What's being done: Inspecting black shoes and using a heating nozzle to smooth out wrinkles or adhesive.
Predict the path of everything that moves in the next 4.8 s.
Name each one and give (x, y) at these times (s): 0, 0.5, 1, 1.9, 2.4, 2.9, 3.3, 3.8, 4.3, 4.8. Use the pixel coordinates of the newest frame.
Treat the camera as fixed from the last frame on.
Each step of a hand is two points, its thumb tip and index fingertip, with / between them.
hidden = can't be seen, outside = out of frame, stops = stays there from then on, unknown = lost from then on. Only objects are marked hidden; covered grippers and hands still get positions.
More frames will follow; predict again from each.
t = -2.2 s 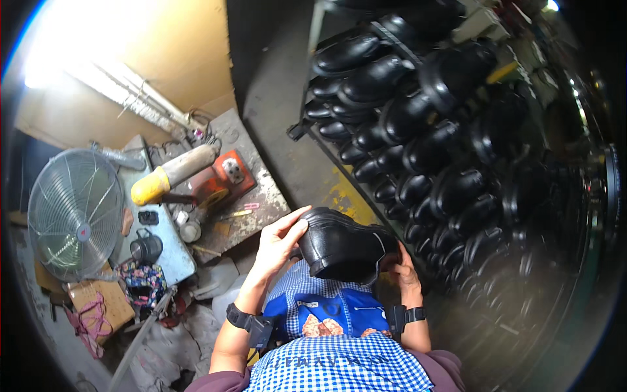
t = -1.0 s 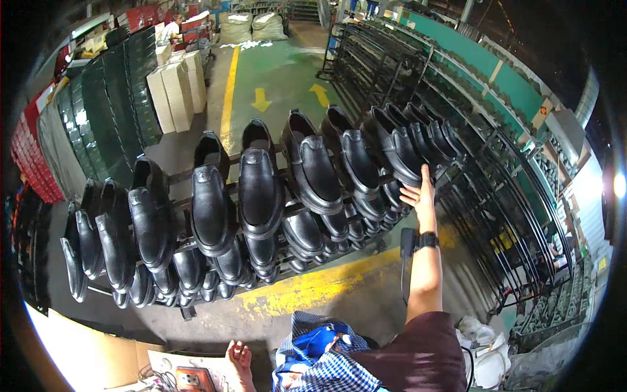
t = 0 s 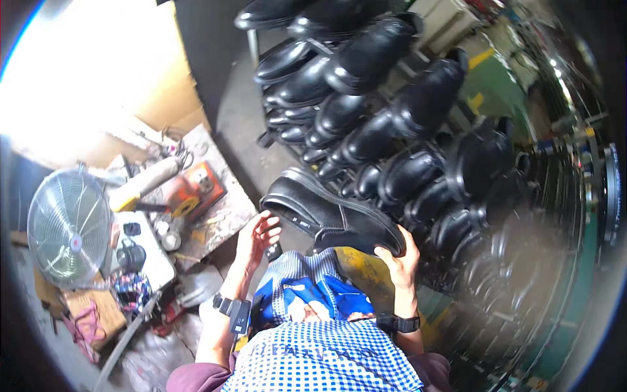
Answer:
black leather slip-on shoe: (333, 215) (241, 193) (216, 182) (182, 160) (191, 156) (196, 160) (189, 164) (229, 190) (265, 232) (436, 249)
left hand: (257, 217)/(269, 215) (234, 226)/(246, 221) (222, 241)/(232, 237) (223, 266)/(229, 262) (222, 266)/(228, 262) (223, 267)/(230, 263) (223, 265)/(230, 261) (218, 249)/(225, 245) (230, 216)/(239, 205) (270, 219)/(276, 214)
right hand: (377, 248)/(393, 225) (320, 224)/(334, 202) (274, 202)/(286, 182) (211, 169)/(217, 149) (217, 160)/(229, 146) (226, 162)/(230, 170) (217, 163)/(220, 171) (280, 198)/(278, 203) (333, 251)/(334, 219) (441, 300)/(449, 276)

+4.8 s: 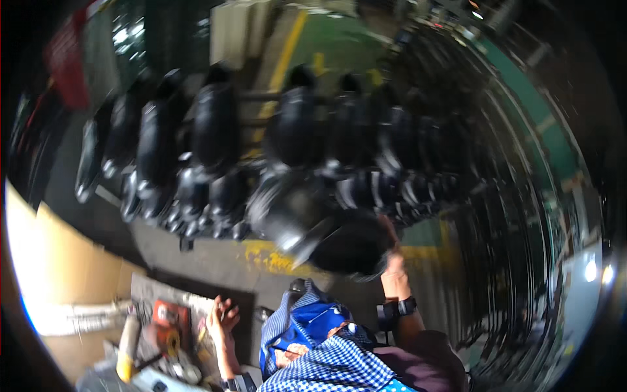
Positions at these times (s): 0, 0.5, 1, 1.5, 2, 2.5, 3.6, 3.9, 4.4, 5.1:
black leather slip-on shoe: (321, 230) (469, 154) (456, 148) stops
black leather slip-on shoe: hidden (482, 153) (482, 153) (492, 130) (217, 283) (207, 309) (152, 300) (145, 305) (159, 305) (139, 306)
left hand: (214, 306)/(218, 299) (233, 292)/(235, 290) (243, 293)/(244, 293) (239, 309)/(242, 306) (235, 338)/(237, 333) (216, 349)/(219, 343) (236, 361)/(237, 355) (232, 362)/(233, 356) unknown
right hand: (387, 251)/(377, 225) (471, 185)/(470, 185) (483, 171)/(481, 178) (481, 187)/(473, 170) (259, 267)/(252, 276) (229, 292)/(229, 291) (163, 292)/(172, 290) (158, 294)/(165, 295) (176, 306)/(171, 287) (162, 305)/(152, 287)

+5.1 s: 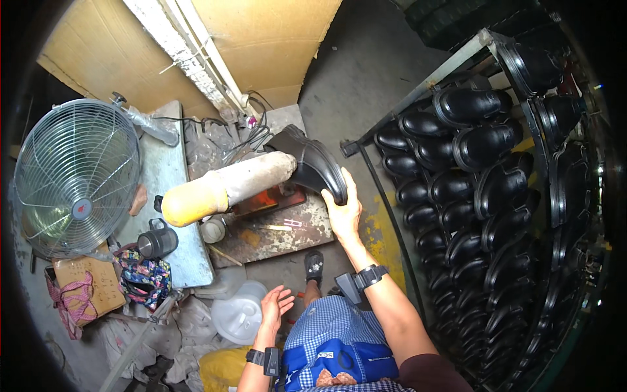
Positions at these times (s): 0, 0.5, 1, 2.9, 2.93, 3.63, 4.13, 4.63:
black leather slip-on shoe: (312, 165) (330, 185) (377, 292) (527, 382) stops
black leather slip-on shoe: hidden hidden hidden (514, 384) (514, 384) hidden (455, 293) (378, 244)
left hand: (276, 291)/(282, 287) (278, 287)/(284, 282) (325, 255)/(338, 246) (374, 276)/(370, 270) (373, 275)/(369, 270) (357, 295)/(355, 291) (316, 307)/(319, 302) (286, 320)/(289, 315)
right hand: (325, 193)/(346, 170) (345, 215)/(367, 194) (419, 308)/(426, 279) outside outside outside (481, 331)/(494, 300) (407, 281)/(428, 254)

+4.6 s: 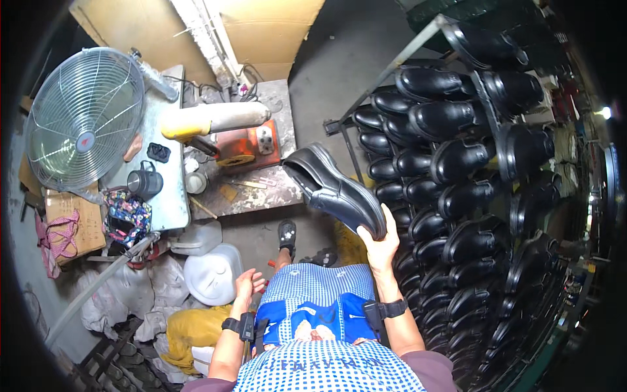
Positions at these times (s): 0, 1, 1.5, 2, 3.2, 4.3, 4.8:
black leather slip-on shoe: (335, 191) (310, 160) (284, 124) (304, 175) (433, 302) (479, 382) (479, 382)
right hand: (360, 228)/(382, 206) (335, 180)/(330, 181) (304, 136)/(303, 140) (338, 198)/(331, 196) (442, 353)/(462, 335) outside outside

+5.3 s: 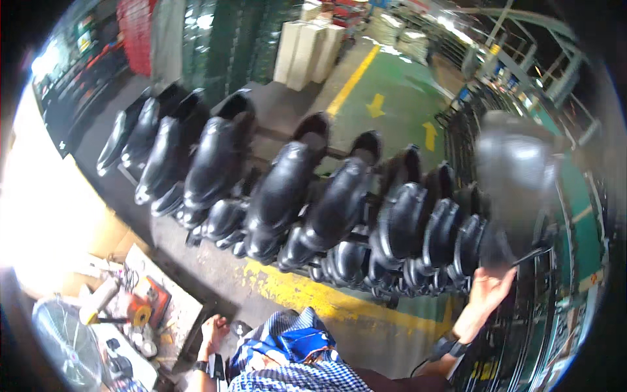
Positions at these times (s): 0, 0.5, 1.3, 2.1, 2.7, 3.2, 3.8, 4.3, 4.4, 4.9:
black leather slip-on shoe: (513, 188) (197, 290) (165, 326) (164, 319) (147, 282) (132, 275) (142, 279) (165, 286) (166, 283) (312, 257)
left hand: (217, 317)/(219, 320) (181, 336)/(186, 331) (140, 335)/(144, 324) (150, 334)/(159, 326) (194, 365)/(200, 361) (197, 369)/(201, 364) (191, 365)/(195, 360) (180, 343)/(186, 340) (181, 338)/(187, 335) (199, 324)/(202, 325)
right hand: (512, 269)/(505, 256) (253, 292)/(246, 298) (207, 319)/(203, 301) (195, 317)/(194, 297) (163, 285)/(163, 270) (145, 280)/(144, 265) (160, 278)/(164, 268) (204, 297)/(214, 275) (206, 299)/(218, 274) (390, 322)/(401, 292)

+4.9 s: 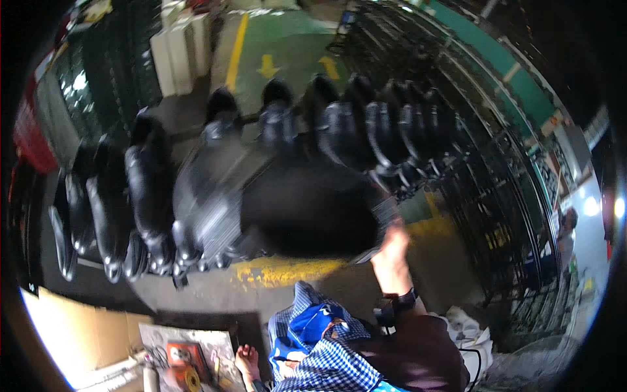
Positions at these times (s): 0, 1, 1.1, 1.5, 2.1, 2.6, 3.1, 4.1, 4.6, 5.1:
black leather slip-on shoe: (282, 204) (462, 125) (464, 129) (464, 129) (464, 129) (464, 129) (464, 129) hidden hidden hidden
black leather slip-on shoe: (108, 252) (108, 252) (108, 252) (108, 252) (108, 252) (111, 268) (114, 282) (224, 312) (216, 312) (219, 308)
left hand: (238, 348)/(240, 347) (245, 307)/(249, 308) (245, 308)/(248, 308) (224, 302)/(222, 299) (120, 272)/(111, 269) (111, 241)/(105, 245) (104, 269)/(105, 282) (229, 326)/(236, 326) stops
right hand: (386, 225)/(377, 195) (473, 147)/(467, 153) (474, 151)/(467, 157) (439, 193)/(433, 192) (339, 258)/(337, 259) (315, 300)/(316, 302) (303, 300)/(304, 301) (311, 293)/(313, 290) (316, 295)/(319, 294) (307, 298)/(311, 296)

